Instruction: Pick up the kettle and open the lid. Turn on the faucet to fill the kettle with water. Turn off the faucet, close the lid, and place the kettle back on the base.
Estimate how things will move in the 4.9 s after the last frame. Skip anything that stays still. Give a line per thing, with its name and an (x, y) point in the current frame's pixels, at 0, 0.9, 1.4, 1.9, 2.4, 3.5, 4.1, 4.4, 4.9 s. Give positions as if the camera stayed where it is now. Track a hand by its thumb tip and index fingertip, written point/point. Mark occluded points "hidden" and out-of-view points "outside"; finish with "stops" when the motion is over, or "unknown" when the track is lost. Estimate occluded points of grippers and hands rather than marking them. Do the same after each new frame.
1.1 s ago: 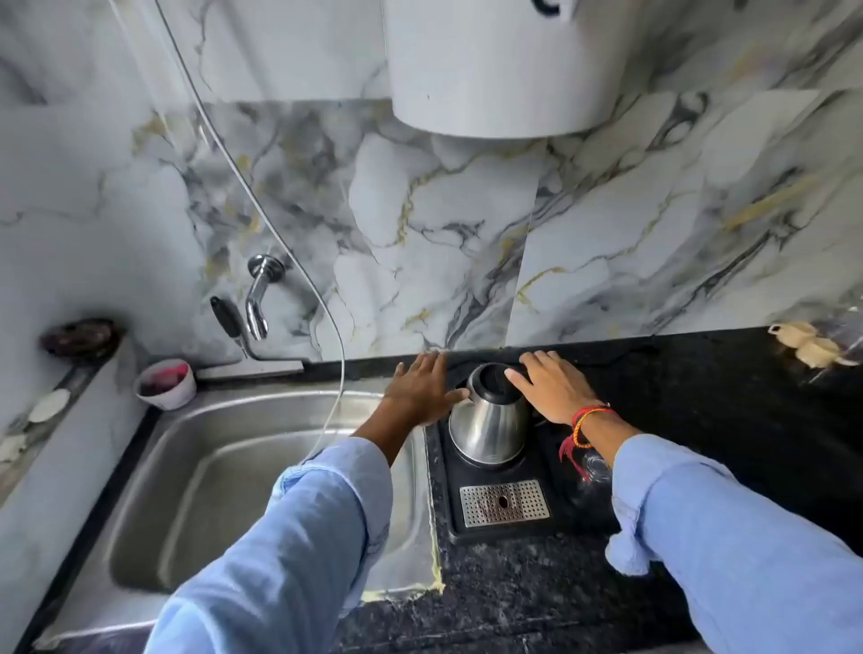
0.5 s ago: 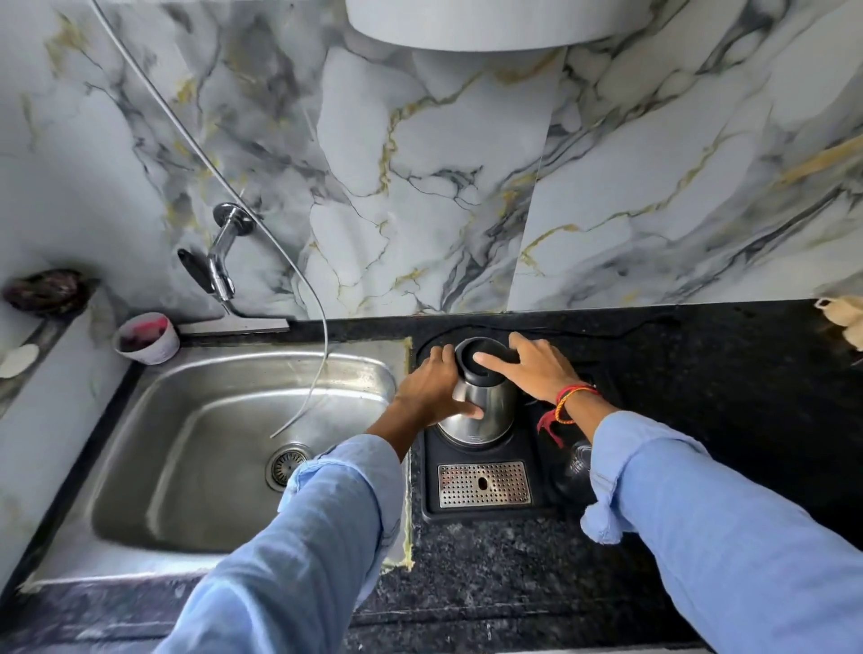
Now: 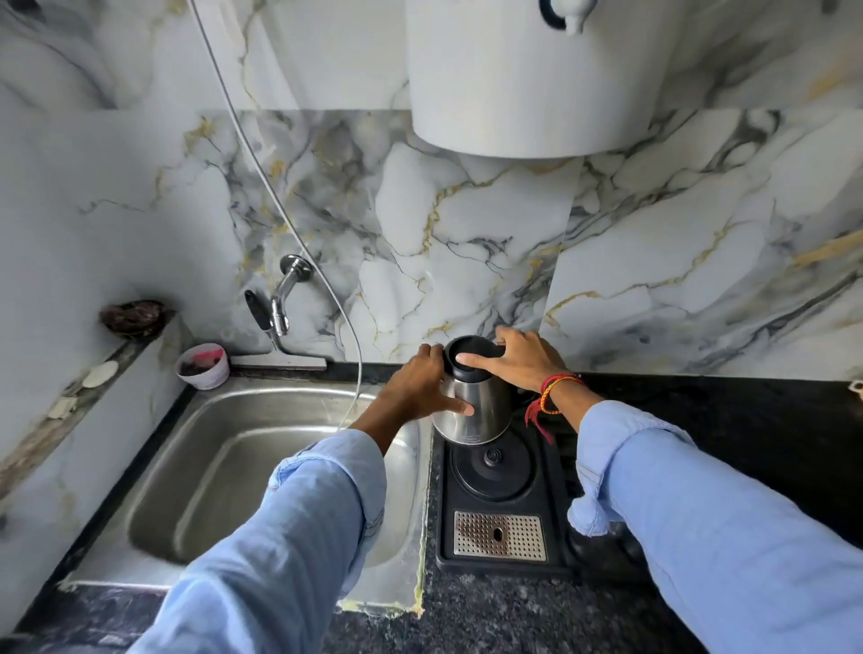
stainless steel electric kettle: (472, 396) (311, 392) (270, 381) (267, 379) (259, 372) (263, 371) (260, 370) (263, 373) (287, 381)
black kettle lid: (471, 357) (332, 325) (305, 331) (302, 332) (296, 325) (299, 321) (296, 322) (296, 325) (302, 348)
left hand: (475, 415)/(446, 357) (312, 401)/(285, 343) (277, 320)/(260, 336) (289, 321)/(274, 328) (258, 328)/(254, 334) (267, 333)/(261, 312) (288, 320)/(268, 329) (265, 311)/(263, 357) (294, 333)/(281, 363)
right hand: (457, 356)/(500, 359) (341, 318)/(349, 342) (312, 324)/(319, 346) (306, 324)/(320, 348) (302, 318)/(310, 341) (305, 312)/(317, 342) (308, 316)/(309, 339) (307, 316)/(307, 339) (314, 340)/(346, 342)

